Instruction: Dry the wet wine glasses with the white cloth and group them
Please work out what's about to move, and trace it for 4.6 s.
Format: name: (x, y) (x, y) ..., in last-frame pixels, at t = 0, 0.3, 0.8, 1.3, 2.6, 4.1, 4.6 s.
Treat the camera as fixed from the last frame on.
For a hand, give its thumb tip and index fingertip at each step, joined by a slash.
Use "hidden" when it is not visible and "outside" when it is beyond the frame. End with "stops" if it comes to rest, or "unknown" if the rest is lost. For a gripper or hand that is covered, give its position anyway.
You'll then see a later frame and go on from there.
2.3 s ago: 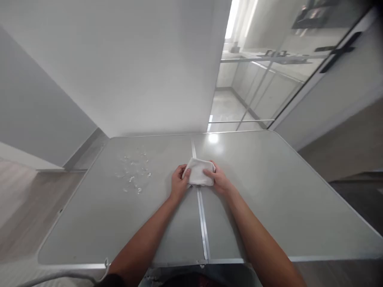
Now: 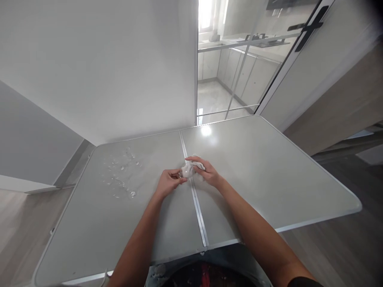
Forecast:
white cloth: (191, 167) (190, 165) (192, 166) (194, 167) (206, 155) (193, 162) (188, 148)
clear wine glass: (186, 171) (185, 168) (187, 170) (189, 170) (191, 162) (195, 170) (189, 155)
left hand: (188, 179)/(188, 174) (185, 175)/(181, 166) (188, 175)/(183, 166) (188, 177)/(184, 166) (187, 175)/(189, 165) (187, 178)/(187, 180) (182, 173)/(184, 178)
right hand: (195, 168)/(187, 160) (191, 165)/(186, 156) (192, 166)/(185, 158) (197, 160)/(189, 156) (216, 148)/(213, 144) (196, 157)/(193, 164) (183, 174)/(177, 160)

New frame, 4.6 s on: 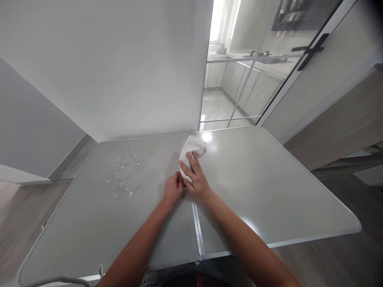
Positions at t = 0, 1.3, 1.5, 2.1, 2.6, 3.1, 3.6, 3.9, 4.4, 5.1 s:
white cloth: (191, 152) (177, 168) (178, 171) (183, 189) (193, 197) (193, 190) (196, 166) (192, 166) (190, 164) (186, 168)
clear wine glass: (190, 159) (174, 166) (176, 167) (178, 171) (178, 172) (177, 170) (176, 171) (170, 171) (167, 174) (166, 174)
left hand: (182, 177)/(184, 182) (179, 175)/(182, 179) (180, 177)/(184, 180) (178, 171)/(183, 166) (175, 177)/(181, 167) (175, 175)/(179, 166) (180, 174)/(172, 162) (178, 174)/(170, 165) (181, 173)/(175, 171) (179, 172)/(173, 171)
right hand: (184, 178)/(179, 164) (182, 178)/(177, 176) (185, 175)/(181, 176) (184, 176)/(183, 181) (184, 180)/(182, 188) (186, 175)/(182, 183) (205, 160)/(200, 162) (202, 162)/(196, 162) (192, 167)/(194, 163) (191, 167)/(189, 164)

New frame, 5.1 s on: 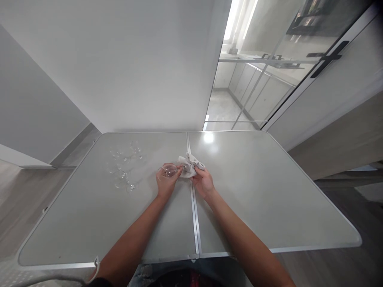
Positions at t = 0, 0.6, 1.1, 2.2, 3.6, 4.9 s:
white cloth: (189, 166) (189, 169) (190, 170) (217, 162) (154, 185) (196, 163)
clear wine glass: (171, 170) (171, 169) (167, 168) (215, 160) (215, 150) (215, 150)
clear wine glass: (128, 183) (128, 183) (128, 183) (128, 183) hidden (172, 164)
left hand: (182, 169)/(176, 168) (182, 169)/(176, 168) (177, 165)/(171, 165) (185, 172)/(187, 172) unknown
right hand: (195, 166)/(193, 162) (195, 165)/(192, 162) (198, 167)/(199, 159) (216, 150)/(216, 152) (148, 171)/(154, 173) (206, 153)/(199, 156)

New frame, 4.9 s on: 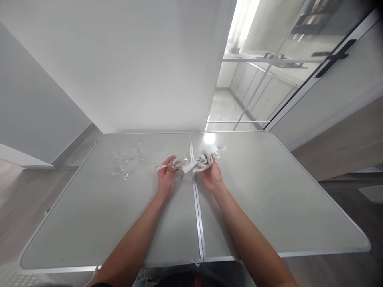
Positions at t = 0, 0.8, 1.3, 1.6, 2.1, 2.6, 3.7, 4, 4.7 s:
white cloth: (199, 164) (200, 173) (187, 171) (186, 176) (191, 169) (190, 169) (206, 163) (206, 160) (196, 167)
clear wine glass: (175, 165) (180, 165) (180, 168) (180, 169) (180, 168) (180, 169) (198, 174) (199, 172) (193, 170)
left hand: (170, 163)/(172, 157) (173, 165)/(176, 160) (176, 166)/(180, 165) (172, 164)/(178, 162) (174, 166)/(178, 168) (173, 165)/(177, 171) (187, 171)/(194, 168) (196, 179)/(199, 182) (190, 176)/(194, 178)
right hand: (210, 155)/(203, 157) (206, 158)/(204, 161) (188, 183)/(187, 160) (190, 181)/(190, 156) (189, 183)/(180, 167) (189, 183)/(179, 167) (210, 168)/(209, 161) (209, 165)/(210, 156) (207, 159)/(191, 159)

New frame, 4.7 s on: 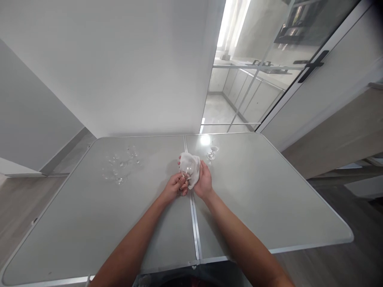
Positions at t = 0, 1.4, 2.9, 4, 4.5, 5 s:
white cloth: (190, 168) hidden (181, 180) (180, 180) (181, 180) (191, 167)
clear wine glass: (188, 171) (188, 169) (179, 163) (175, 169) stops
left hand: (185, 177)/(189, 180) (186, 177)/(186, 183) (180, 175)/(182, 175) (172, 170)/(172, 162) (172, 171)/(171, 161) (175, 173)/(167, 162)

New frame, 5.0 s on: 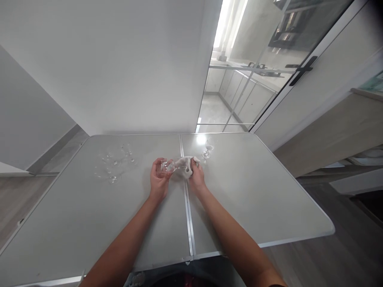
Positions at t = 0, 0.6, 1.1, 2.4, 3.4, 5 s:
white cloth: (187, 166) (185, 169) (187, 169) (190, 169) (223, 154) hidden
clear wine glass: (168, 167) (168, 171) (170, 173) (165, 167) (221, 155) (213, 155)
left hand: (170, 171)/(163, 160) (178, 176)/(167, 166) (180, 178)/(169, 167) (172, 171)/(161, 162) (168, 171)/(170, 166) (165, 170)/(167, 174)
right hand: (194, 158)/(189, 158) (184, 165)/(183, 161) (185, 166)/(185, 162) (194, 164)/(192, 164) (217, 153)/(216, 149) unknown

